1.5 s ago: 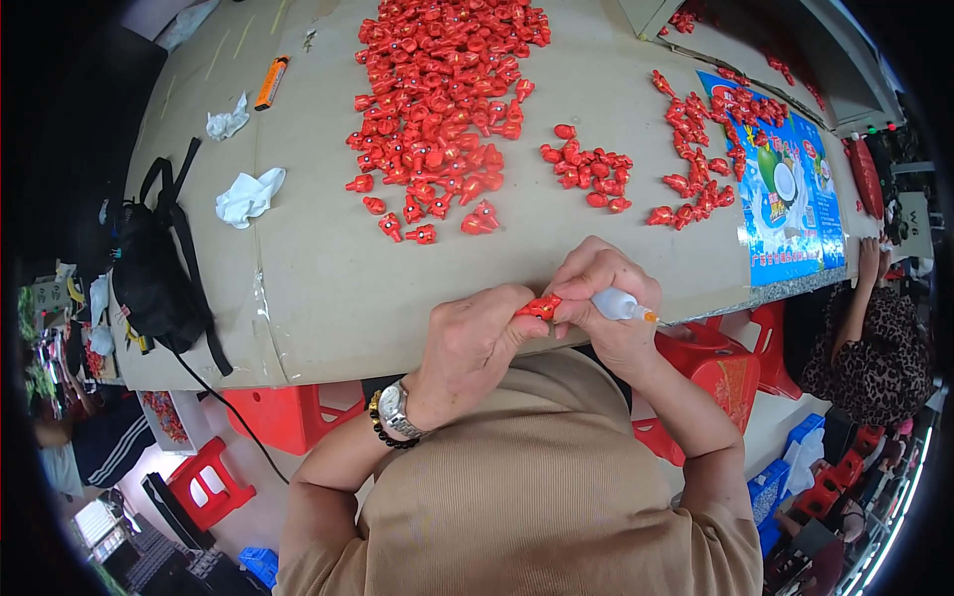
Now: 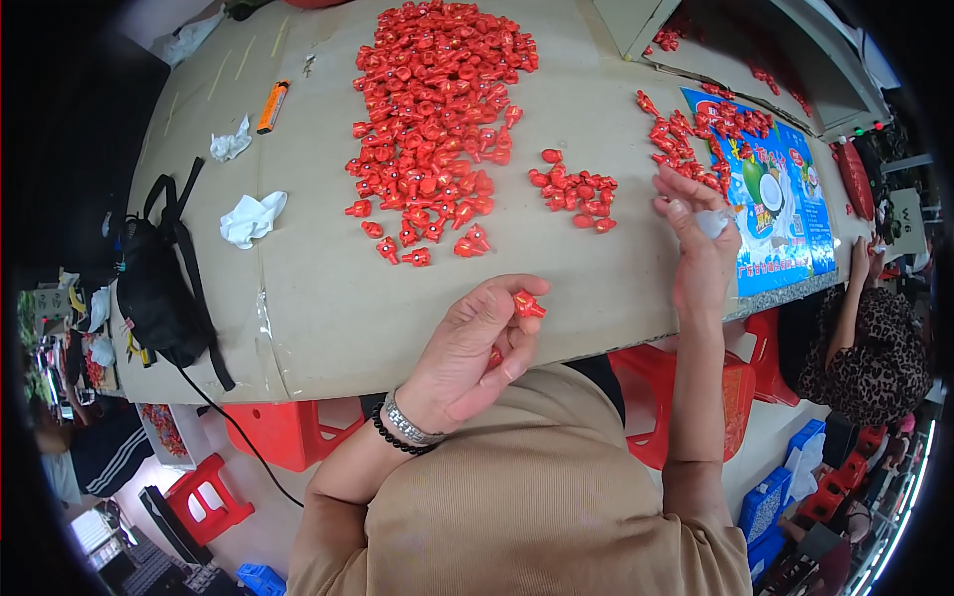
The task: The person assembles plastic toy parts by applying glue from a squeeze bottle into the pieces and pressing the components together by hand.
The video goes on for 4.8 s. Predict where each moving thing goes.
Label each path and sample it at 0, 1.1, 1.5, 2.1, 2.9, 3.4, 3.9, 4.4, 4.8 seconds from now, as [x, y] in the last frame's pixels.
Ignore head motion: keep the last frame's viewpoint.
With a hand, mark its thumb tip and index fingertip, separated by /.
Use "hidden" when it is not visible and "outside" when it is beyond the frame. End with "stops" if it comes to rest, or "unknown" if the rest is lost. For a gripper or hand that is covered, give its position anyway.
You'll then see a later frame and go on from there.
white glue squeeze bottle with orange tip: [713, 222] [573, 312] [577, 291] [559, 302] [559, 302] [560, 307] [573, 303] stops
red plastic toy part: [526, 305] [520, 306] [481, 287] stops
red plastic toy part: [493, 358] [471, 351] stops
left hand: [490, 283]/[539, 292] [505, 303]/[531, 285] [459, 280]/[486, 277] [443, 276]/[485, 289] [446, 278]/[487, 294] [451, 277]/[486, 294] [454, 282]/[486, 288] [460, 285]/[482, 285] [462, 291]/[472, 276]
right hand: [671, 200]/[676, 181] [517, 316]/[537, 303] [562, 311]/[569, 271] [565, 316]/[579, 290] [568, 312]/[575, 290] [569, 315]/[581, 295] [585, 313]/[589, 291] [574, 313]/[587, 290] [582, 312]/[595, 290]

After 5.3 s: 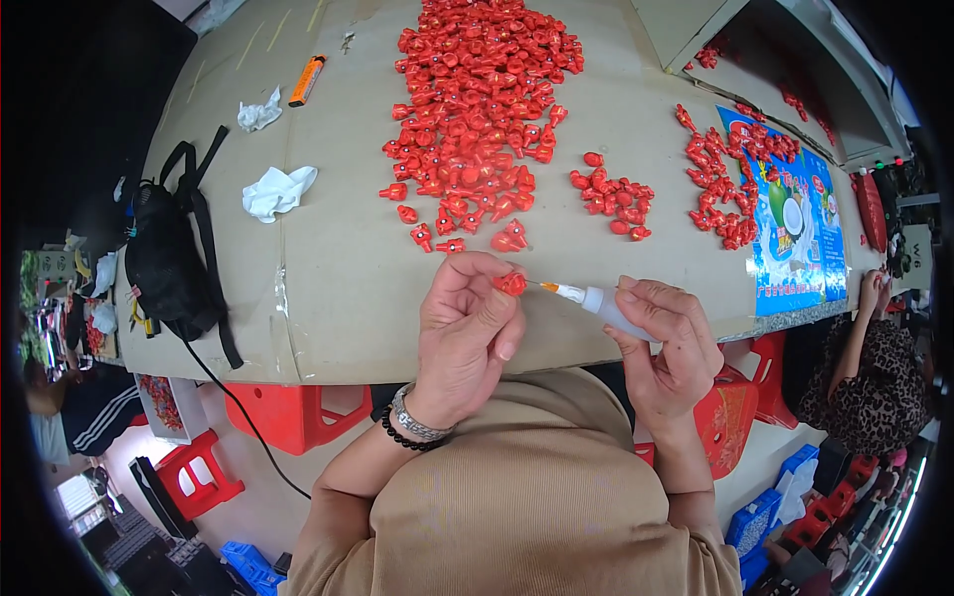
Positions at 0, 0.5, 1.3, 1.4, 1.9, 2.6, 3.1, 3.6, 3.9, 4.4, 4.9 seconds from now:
left hand: [505, 289]/[504, 269] [486, 275]/[507, 264] [491, 278]/[504, 265] [497, 279]/[509, 266] [505, 283]/[516, 273] [500, 284]/[515, 272] [498, 281]/[512, 272] [480, 273]/[513, 279] [481, 271]/[513, 284] stops

